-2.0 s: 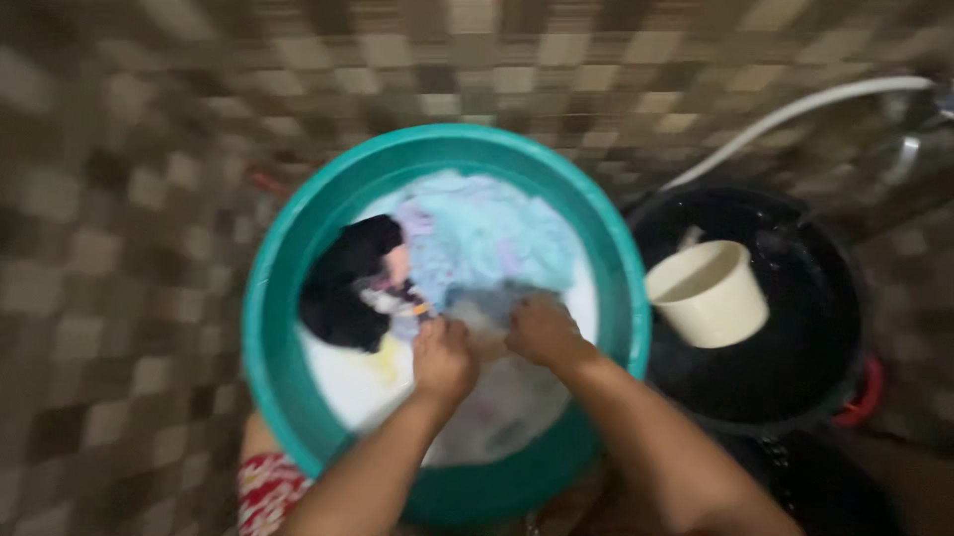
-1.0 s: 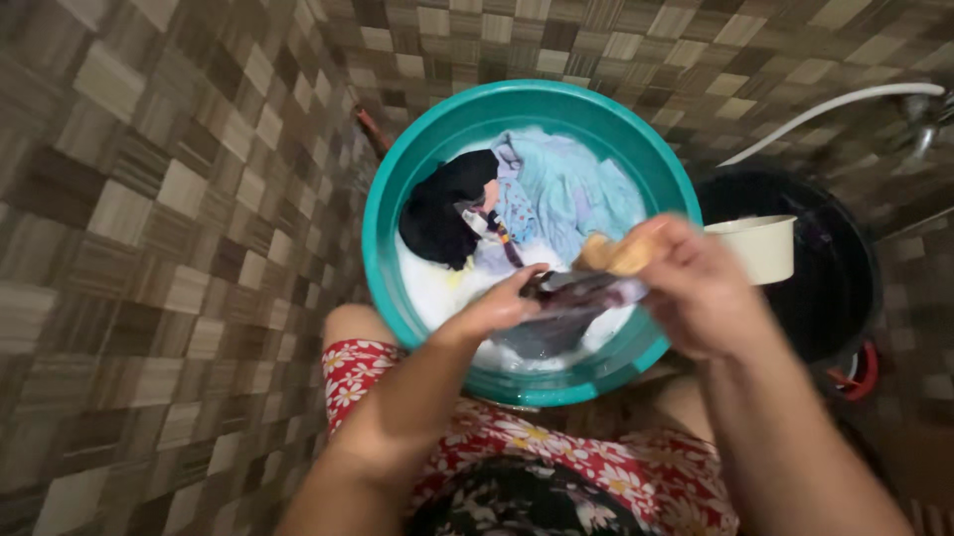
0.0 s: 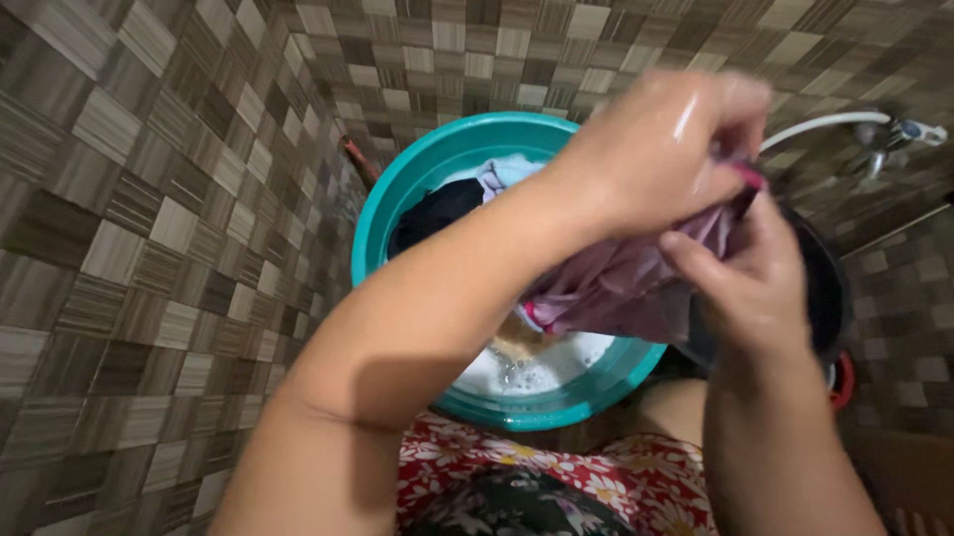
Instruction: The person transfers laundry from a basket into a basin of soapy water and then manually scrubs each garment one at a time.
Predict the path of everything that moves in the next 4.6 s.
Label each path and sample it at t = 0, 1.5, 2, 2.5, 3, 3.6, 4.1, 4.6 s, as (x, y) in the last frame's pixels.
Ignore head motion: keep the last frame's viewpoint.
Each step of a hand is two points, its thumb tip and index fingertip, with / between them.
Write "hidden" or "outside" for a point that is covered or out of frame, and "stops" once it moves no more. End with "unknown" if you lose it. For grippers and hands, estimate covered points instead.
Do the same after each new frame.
gray-blue and pink garment: (634, 283) (516, 294) (483, 303) (497, 317) (480, 277) (627, 184) (528, 292) (504, 302)
left hand: (743, 169)/(737, 140) (463, 292)/(468, 272) (472, 313)/(474, 284) (492, 323)/(483, 301) (562, 280)/(562, 285) outside/(662, 93) (483, 307)/(487, 294) (492, 313)/(492, 276)
right hand: (685, 243)/(704, 182) (566, 293)/(567, 296) (481, 302)/(502, 263) (493, 342)/(499, 299) (565, 238)/(559, 237) (836, 34)/(779, 57) (566, 297)/(573, 285) (498, 312)/(508, 275)

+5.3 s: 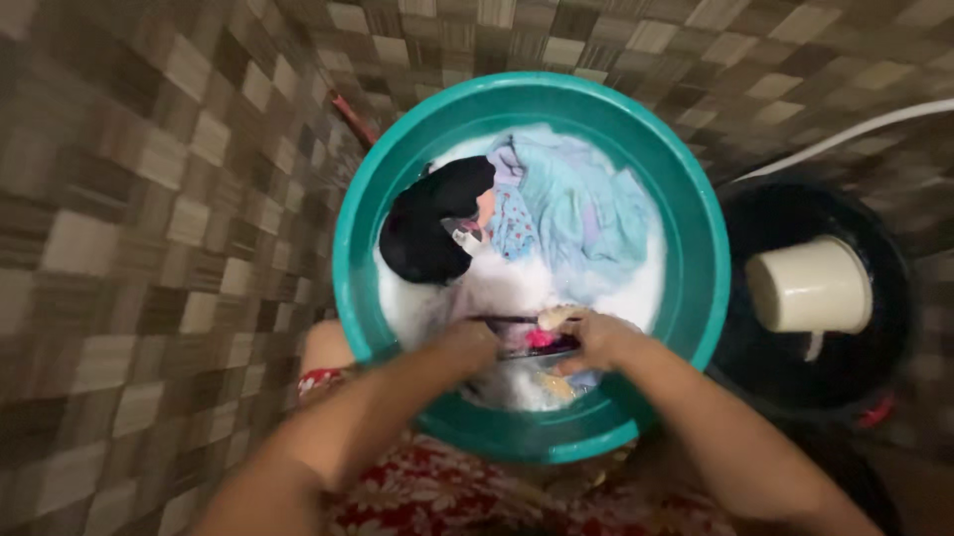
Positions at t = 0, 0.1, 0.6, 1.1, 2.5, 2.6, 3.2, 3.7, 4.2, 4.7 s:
gray-blue and pink garment: (529, 337) (533, 353) (640, 288) (825, 172) (602, 223) (593, 217) (639, 285) (610, 288) (593, 357) (557, 363)
left hand: (488, 375)/(495, 362) (495, 375)/(510, 363) (570, 302)/(504, 214) (558, 286)/(541, 256) (515, 286)/(617, 279) (489, 268)/(585, 241) (663, 246)/(658, 197) (553, 223)/(556, 206) (627, 277)/(638, 285) (606, 351)/(609, 339)
right hand: (558, 375)/(556, 332) (564, 391)/(551, 344) (704, 192)/(678, 179) outside (655, 184)/(715, 126) (641, 198)/(703, 144) (618, 370)/(605, 326) (708, 277)/(703, 281) (593, 428)/(623, 423) (488, 476)/(493, 443)

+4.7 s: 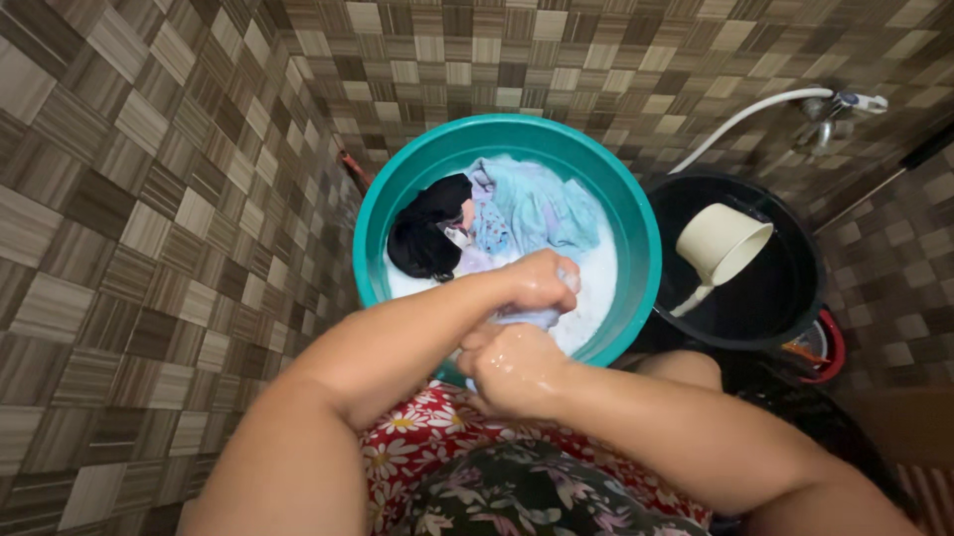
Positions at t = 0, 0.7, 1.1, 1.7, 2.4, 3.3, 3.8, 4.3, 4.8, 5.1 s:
gray-blue and pink garment: (525, 316) (643, 327) outside outside hidden hidden hidden hidden hidden hidden
black garment: (426, 228) (426, 228) (426, 228) (426, 228) (426, 228) (416, 221) (511, 264) (493, 308) (505, 317) (496, 304)
left hand: (566, 308)/(567, 300) (588, 280)/(612, 312) (887, 509)/(836, 520) outside (659, 348)/(654, 338) (482, 260)/(473, 261) (536, 285)/(544, 257) (526, 357)/(524, 346) (515, 348)/(515, 331) (501, 371)/(506, 353)
right hand: (476, 399)/(478, 375) (714, 299)/(715, 312) outside outside (671, 348)/(688, 335) (522, 340)/(529, 319) (545, 321)/(562, 307) (556, 342)/(548, 314) (536, 405)/(534, 389) (525, 373)/(527, 359)

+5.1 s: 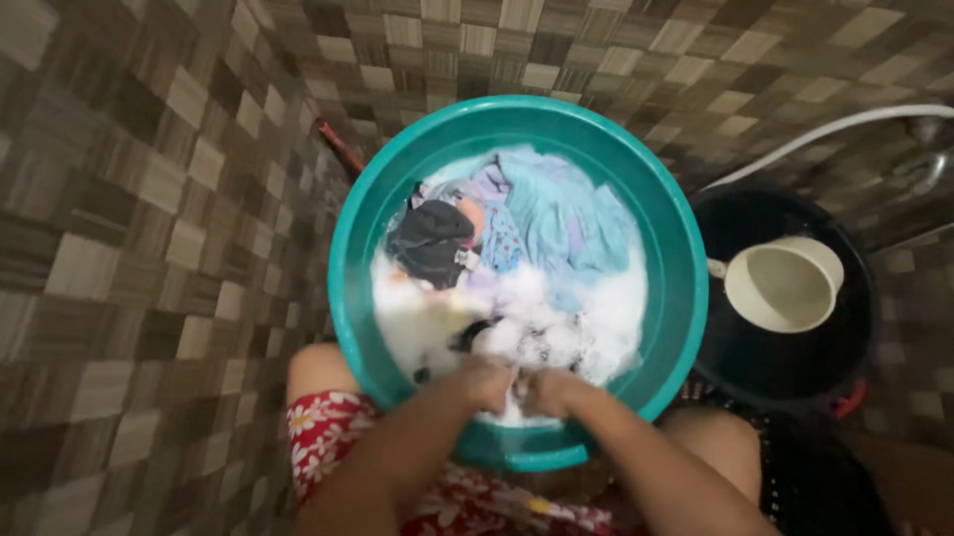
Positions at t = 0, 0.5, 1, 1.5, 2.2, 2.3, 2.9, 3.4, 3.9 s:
black garment: (507, 345) (609, 394) (590, 366) (495, 323) (511, 400) (538, 437) (513, 373) (515, 362) (520, 265)
left hand: (500, 408)/(506, 385) (596, 387)/(574, 380) (623, 329)/(618, 313) (484, 346)/(484, 337) (547, 350)/(560, 297) (589, 344)/(607, 282) (522, 343)/(519, 289) (502, 350)/(493, 295) (443, 259)/(512, 248)
right hand: (528, 416)/(531, 396) (619, 363)/(610, 351) (609, 348)/(612, 330) (536, 368)/(540, 357) (587, 364)/(578, 314) (599, 370)/(596, 297) (530, 340)/(530, 321) (523, 353)/(522, 349) (577, 207)/(560, 184)

